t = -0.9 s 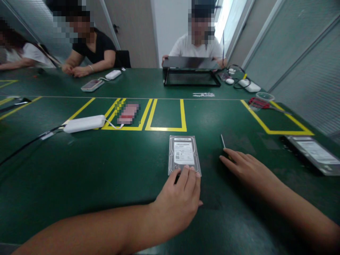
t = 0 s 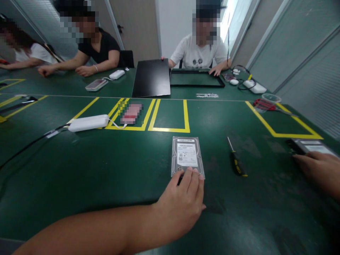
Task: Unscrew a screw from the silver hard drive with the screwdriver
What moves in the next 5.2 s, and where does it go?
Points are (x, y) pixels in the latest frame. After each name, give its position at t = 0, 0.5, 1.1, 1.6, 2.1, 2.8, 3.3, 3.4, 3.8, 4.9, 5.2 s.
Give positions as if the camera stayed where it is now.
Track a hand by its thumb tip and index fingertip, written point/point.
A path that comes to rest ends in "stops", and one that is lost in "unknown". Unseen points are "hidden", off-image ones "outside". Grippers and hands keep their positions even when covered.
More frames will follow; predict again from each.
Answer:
left hand: (205, 205)/(204, 177) (205, 204)/(203, 177) (206, 205)/(204, 177) (206, 204)/(204, 177) (206, 205)/(204, 177) (206, 204)/(204, 176) (200, 179)/(203, 178) (202, 177)/(205, 175) (202, 180)/(209, 177) (199, 170)/(203, 169) (202, 171)/(204, 172)

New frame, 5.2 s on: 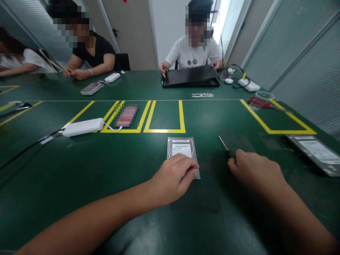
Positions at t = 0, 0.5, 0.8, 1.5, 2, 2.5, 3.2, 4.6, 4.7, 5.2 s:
black and yellow screwdriver: (230, 154) (216, 143) (219, 139) (222, 141) (221, 141) (224, 138) (247, 142) (226, 164) stops
left hand: (195, 171)/(198, 172) (197, 173)/(198, 175) (199, 175)/(200, 177) (200, 177)/(199, 178) (201, 178)/(199, 180) (200, 178)/(198, 178) (196, 182)/(197, 180) stops
right hand: (230, 159)/(238, 164) (218, 146)/(218, 144) (226, 138)/(225, 143) (230, 138)/(225, 140) (229, 139)/(224, 140) (233, 138)/(229, 138) (265, 138)/(254, 136) (219, 158)/(221, 155) stops

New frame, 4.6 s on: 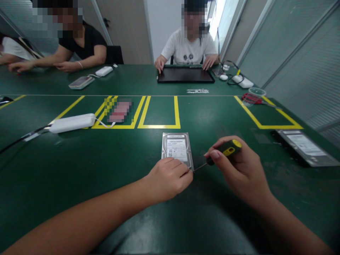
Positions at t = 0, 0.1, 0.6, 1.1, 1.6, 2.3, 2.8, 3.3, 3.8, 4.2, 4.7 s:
black and yellow screwdriver: (218, 156) (218, 155) (217, 154) (216, 157) (211, 157) (208, 155) (206, 154) (206, 154) (206, 155) (208, 158) (209, 161)
left hand: (190, 175)/(191, 174) (190, 175)/(190, 174) (190, 175)/(190, 174) (189, 176)/(190, 173) (190, 176)/(190, 173) (190, 182)/(192, 176) stops
right hand: (212, 151)/(214, 148) (212, 151)/(214, 148) (212, 152)/(214, 149) (207, 162)/(219, 137) (215, 155)/(216, 145) (211, 151)/(214, 143) (212, 154)/(214, 142) (215, 156)/(212, 142) (214, 158)/(218, 143) (212, 158)/(218, 148) (213, 158)/(219, 148)

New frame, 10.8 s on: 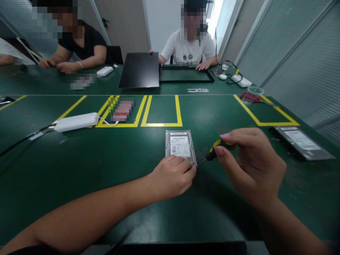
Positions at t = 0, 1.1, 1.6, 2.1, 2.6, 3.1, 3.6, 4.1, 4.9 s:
right hand: (218, 151)/(222, 139) (217, 152)/(223, 138) (216, 152)/(223, 139) (217, 153)/(221, 138) (218, 153)/(221, 137) (218, 152)/(220, 136) (221, 152)/(219, 135) (218, 152)/(220, 135) (226, 152)/(219, 136)

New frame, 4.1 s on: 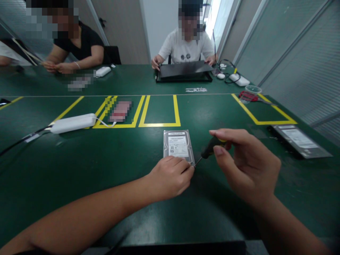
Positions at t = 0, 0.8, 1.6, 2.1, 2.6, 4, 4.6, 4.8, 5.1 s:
black and yellow screwdriver: (209, 149) (209, 149) (211, 150) (209, 150) (208, 149) (208, 150) (212, 151) (211, 150) (239, 132)
right hand: (215, 152)/(216, 135) (222, 152)/(215, 136) (219, 150)/(214, 137) (223, 149)/(214, 137) (216, 151)/(212, 137) (215, 151)/(213, 134) (206, 152)/(206, 137) (202, 150)/(200, 145) (224, 134)/(224, 129)

